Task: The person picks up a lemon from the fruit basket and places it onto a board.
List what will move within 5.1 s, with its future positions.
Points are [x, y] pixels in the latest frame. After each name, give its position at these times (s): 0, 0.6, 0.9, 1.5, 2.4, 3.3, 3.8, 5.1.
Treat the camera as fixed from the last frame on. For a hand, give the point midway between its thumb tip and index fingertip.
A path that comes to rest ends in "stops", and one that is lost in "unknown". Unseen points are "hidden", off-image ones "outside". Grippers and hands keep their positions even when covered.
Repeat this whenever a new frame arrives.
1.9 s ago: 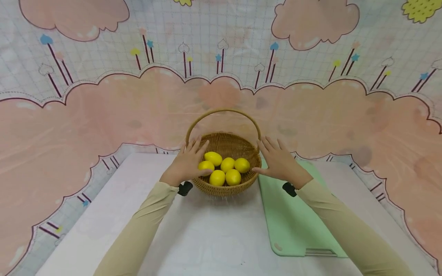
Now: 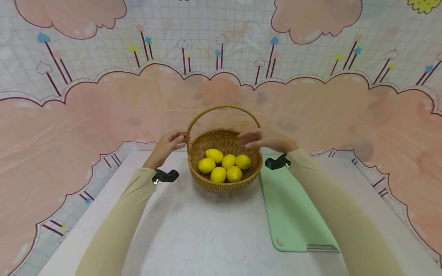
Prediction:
right hand: [237, 143] [218, 148] [214, 152] [208, 155] [203, 159] [203, 161] [202, 163] [202, 169]

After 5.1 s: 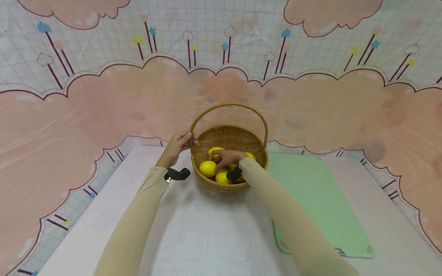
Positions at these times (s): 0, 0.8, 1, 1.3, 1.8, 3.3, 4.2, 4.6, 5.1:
yellow lemon: [208, 168] [208, 168] [208, 166] [209, 166] [209, 165] [210, 151] [226, 145] [238, 147] [262, 144]
right hand: [207, 167] [206, 166] [206, 165] [206, 164] [205, 164] [207, 148] [223, 143] [235, 146] [260, 143]

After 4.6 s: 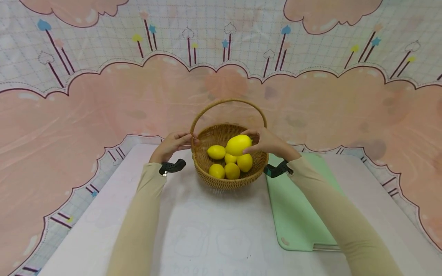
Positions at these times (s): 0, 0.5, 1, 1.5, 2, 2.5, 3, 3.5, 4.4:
yellow lemon: [238, 145] [263, 142] [281, 148] [284, 156] [282, 160] [280, 161] [281, 159] stops
right hand: [236, 144] [261, 141] [279, 148] [282, 155] [279, 160] [278, 160] [280, 157] stops

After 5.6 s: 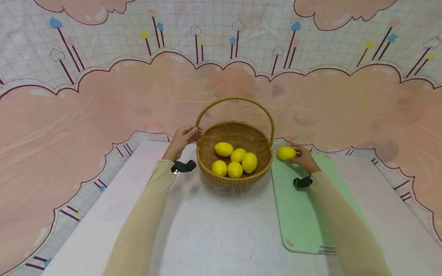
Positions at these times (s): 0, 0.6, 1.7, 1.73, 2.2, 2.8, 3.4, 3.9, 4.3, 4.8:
right hand: [283, 151] [283, 157] [283, 157] [283, 157] [287, 157] [297, 151] [284, 143] [253, 147] [231, 148] [217, 156]

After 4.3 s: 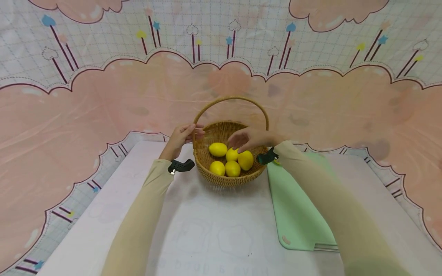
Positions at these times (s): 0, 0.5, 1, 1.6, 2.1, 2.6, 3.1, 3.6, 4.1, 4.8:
right hand: [228, 147] [214, 156] [212, 162] [212, 166] stops

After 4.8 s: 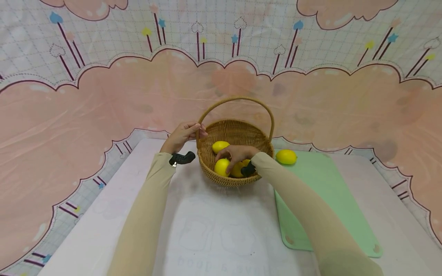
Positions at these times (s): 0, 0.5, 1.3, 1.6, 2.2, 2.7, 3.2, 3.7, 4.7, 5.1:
yellow lemon: [222, 167] [221, 164] [220, 156] [220, 151] [221, 139] [228, 138] [243, 143] [266, 147] [299, 145] [304, 145]
right hand: [215, 168] [214, 163] [215, 154] [215, 150] [216, 138] [224, 136] [239, 141] [262, 146] [295, 143] [300, 143]

